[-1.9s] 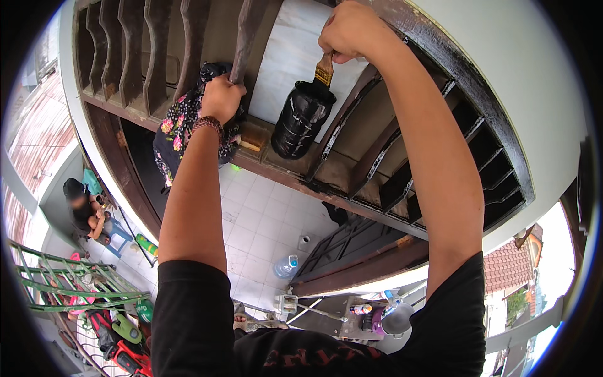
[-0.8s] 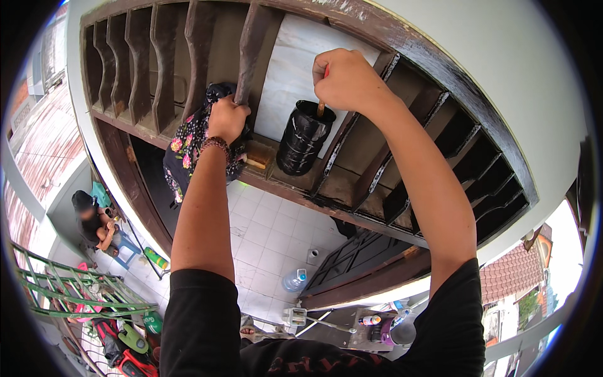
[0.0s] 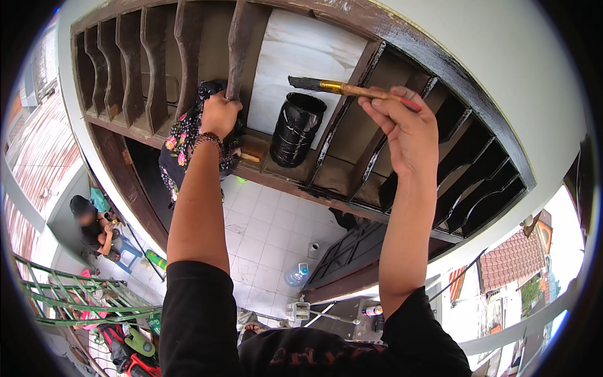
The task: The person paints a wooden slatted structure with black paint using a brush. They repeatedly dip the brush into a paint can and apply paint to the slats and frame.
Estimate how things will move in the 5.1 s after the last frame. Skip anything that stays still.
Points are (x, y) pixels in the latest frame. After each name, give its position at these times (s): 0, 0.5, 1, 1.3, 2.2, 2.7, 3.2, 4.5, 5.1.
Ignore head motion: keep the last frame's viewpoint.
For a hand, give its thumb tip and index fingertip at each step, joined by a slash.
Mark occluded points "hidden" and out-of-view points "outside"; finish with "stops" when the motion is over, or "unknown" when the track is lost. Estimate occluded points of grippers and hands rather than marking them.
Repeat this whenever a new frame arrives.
paintbrush with red-tipped wooden handle: (352, 90) (439, 163) (399, 95) (378, 87) (385, 82) (389, 87) (389, 126) (384, 121) (382, 98)
right hand: (379, 98)/(384, 96) (463, 172)/(454, 164) (393, 126)/(388, 105) (358, 110)/(366, 98) (366, 99)/(375, 87) (374, 104)/(383, 90) (362, 149)/(374, 134) (357, 139)/(365, 125) (356, 127)/(363, 110)

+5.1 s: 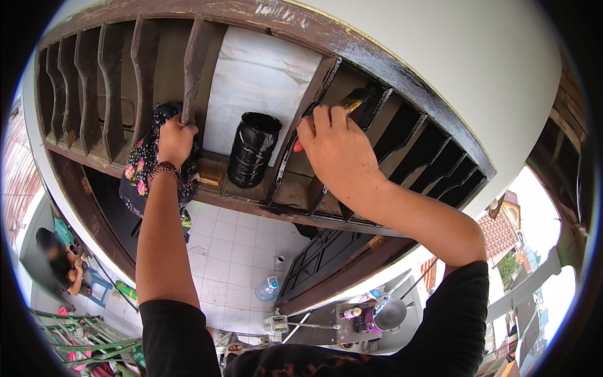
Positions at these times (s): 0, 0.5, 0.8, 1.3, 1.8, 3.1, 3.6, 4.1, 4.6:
paintbrush with red-tipped wooden handle: (339, 114) (349, 103) (334, 120) (354, 115) (342, 150) (319, 168) (332, 142) (348, 113) (332, 132)
right hand: (314, 144)/(321, 128) (317, 131)/(328, 120) (320, 144)/(326, 133) (342, 111)/(354, 101) (331, 171)/(324, 158) (323, 169)/(319, 155) (332, 145)/(328, 137) (352, 117)/(342, 103) (328, 143)/(326, 133)

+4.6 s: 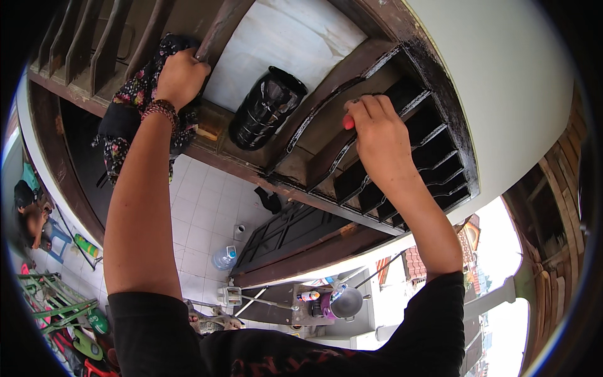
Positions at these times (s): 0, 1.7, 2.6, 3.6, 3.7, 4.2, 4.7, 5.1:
paintbrush with red-tipped wooden handle: (361, 113) (316, 178) (357, 128) (328, 142) (325, 141) (322, 142) (320, 150) (325, 139)
right hand: (354, 123)/(354, 112) (323, 177)/(317, 164) (343, 126)/(352, 120) (320, 134)/(330, 130) (318, 134)/(329, 129) (314, 135)/(325, 130) stops

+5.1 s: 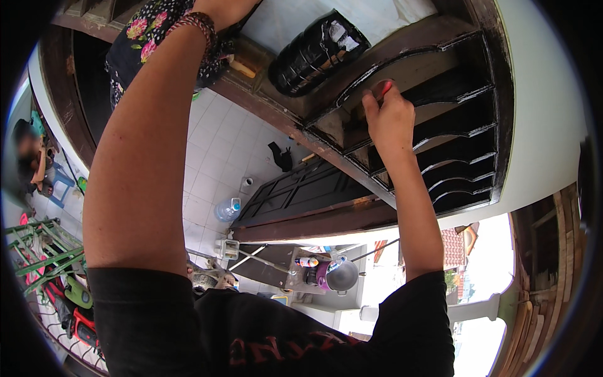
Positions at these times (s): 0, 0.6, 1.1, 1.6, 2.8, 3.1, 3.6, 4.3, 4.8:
paintbrush with red-tipped wooden handle: (374, 102) (368, 108) (396, 112) (368, 112) (400, 97) (390, 95) (403, 98) (413, 97) (378, 109)
right hand: (364, 95)/(374, 95) (372, 90)/(384, 87) (393, 95)/(400, 95) (365, 114)/(370, 107) (395, 94)/(397, 91) (387, 91)/(388, 90) (396, 89)/(398, 88) (412, 86)/(414, 85) (374, 96)/(386, 95)

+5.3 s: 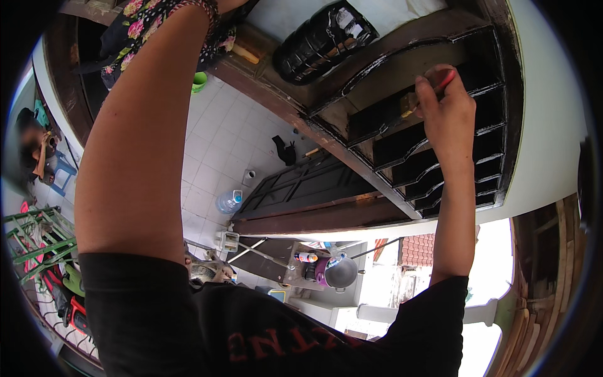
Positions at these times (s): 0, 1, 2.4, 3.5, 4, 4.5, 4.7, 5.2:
paintbrush with red-tipped wooden handle: (420, 96) (380, 113) (370, 105) (318, 230) hidden hidden hidden hidden
right hand: (414, 81)/(421, 79) (371, 94)/(381, 92) (365, 89)/(377, 88) (333, 223)/(330, 220) (276, 335)/(276, 338) (276, 294)/(275, 295) (280, 303)/(281, 303) (283, 297)/(283, 297)

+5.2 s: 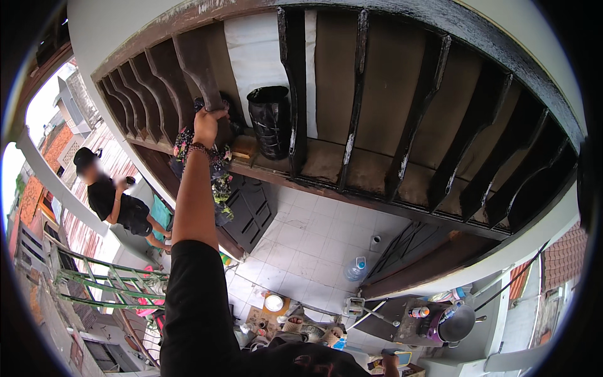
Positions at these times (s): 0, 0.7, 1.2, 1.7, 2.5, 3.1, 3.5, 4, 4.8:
paintbrush with red-tipped wooden handle: hidden hidden hidden hidden (320, 191) (238, 56) (257, 80) (277, 96) (258, 75)
right hand: (383, 354)/(385, 354) (373, 341)/(376, 342) (372, 337)/(378, 337) (369, 342)/(375, 343) (333, 197)/(341, 185) (229, 56)/(237, 42) (246, 65)/(253, 66) (270, 89)/(275, 92) (244, 57)/(256, 52)

